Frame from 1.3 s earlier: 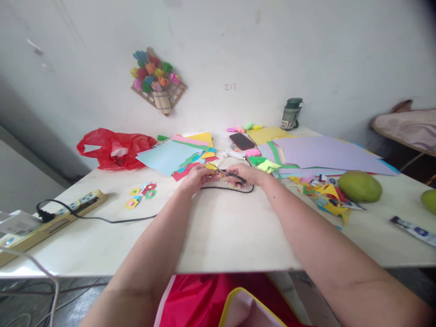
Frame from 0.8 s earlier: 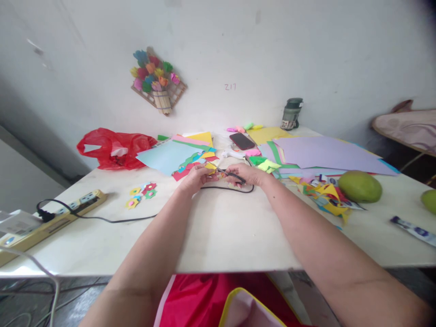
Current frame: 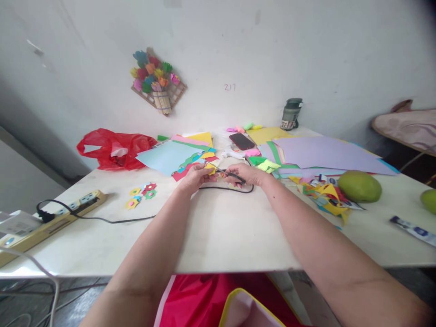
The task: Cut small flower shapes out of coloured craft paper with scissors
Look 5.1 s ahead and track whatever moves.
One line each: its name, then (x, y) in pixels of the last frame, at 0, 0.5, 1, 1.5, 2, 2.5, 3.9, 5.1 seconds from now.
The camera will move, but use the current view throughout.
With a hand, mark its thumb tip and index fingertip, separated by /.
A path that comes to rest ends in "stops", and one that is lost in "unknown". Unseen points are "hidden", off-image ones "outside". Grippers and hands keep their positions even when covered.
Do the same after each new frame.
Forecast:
black-handled scissors: (225, 172) (225, 172) (225, 172) (225, 172) (225, 173) (225, 171) (226, 170) (229, 157)
small yellow paper flower: (211, 168) (213, 169) (213, 169) (213, 172) (213, 171) (215, 170) (215, 167) (218, 174)
right hand: (225, 179)/(225, 179) (223, 179)/(225, 179) (223, 180)/(224, 178) (223, 183)/(225, 179) (223, 185)/(226, 178) (223, 181)/(225, 178) (221, 178)/(227, 178) (222, 172)/(227, 161)

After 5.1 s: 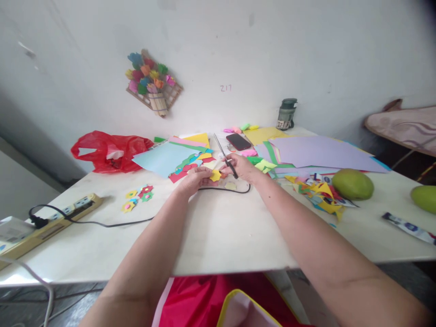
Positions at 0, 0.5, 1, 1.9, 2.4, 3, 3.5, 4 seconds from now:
black-handled scissors: (225, 158) (225, 157) (224, 158) (225, 160) (224, 161) (225, 157) (225, 160) (224, 170)
small yellow paper flower: (215, 175) (216, 177) (216, 178) (212, 170) (216, 173) (216, 172) (212, 168) (209, 166)
left hand: (215, 174)/(212, 173) (210, 162)/(213, 171) (219, 177)/(215, 170) (217, 174)/(211, 167) (220, 179)/(218, 168) (212, 166)/(212, 171) (215, 170)/(208, 170) (212, 167)/(207, 169)
right hand: (219, 173)/(224, 162) (221, 171)/(222, 161) (220, 172)/(223, 163) (224, 174)/(223, 164) (220, 174)/(221, 164) (222, 170)/(223, 160) (217, 170)/(223, 164) (221, 175)/(227, 178)

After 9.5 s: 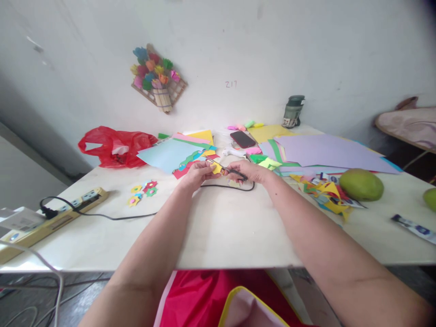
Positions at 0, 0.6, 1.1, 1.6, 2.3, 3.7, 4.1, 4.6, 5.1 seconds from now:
black-handled scissors: (225, 170) (226, 169) (227, 167) (231, 155) (228, 153) (234, 155) (233, 153) (241, 151) (231, 154)
small yellow paper flower: (217, 168) (217, 168) (216, 166) (218, 168) (220, 165) (227, 168) (224, 166) (224, 169) (223, 171)
left hand: (217, 167)/(213, 168) (216, 166)/(215, 169) (216, 166)/(213, 168) (219, 170)/(213, 169) (220, 169)/(215, 170) (221, 171)/(224, 169) (220, 163)/(221, 167) (224, 171)/(220, 171) (220, 166)/(220, 172)
right hand: (225, 177)/(226, 176) (224, 177)/(226, 175) (224, 175)/(228, 174) (224, 168)/(228, 160) (226, 167)/(226, 158) (226, 160)/(230, 159) (228, 166)/(228, 156) (229, 159)/(233, 151) (229, 170)/(226, 159)

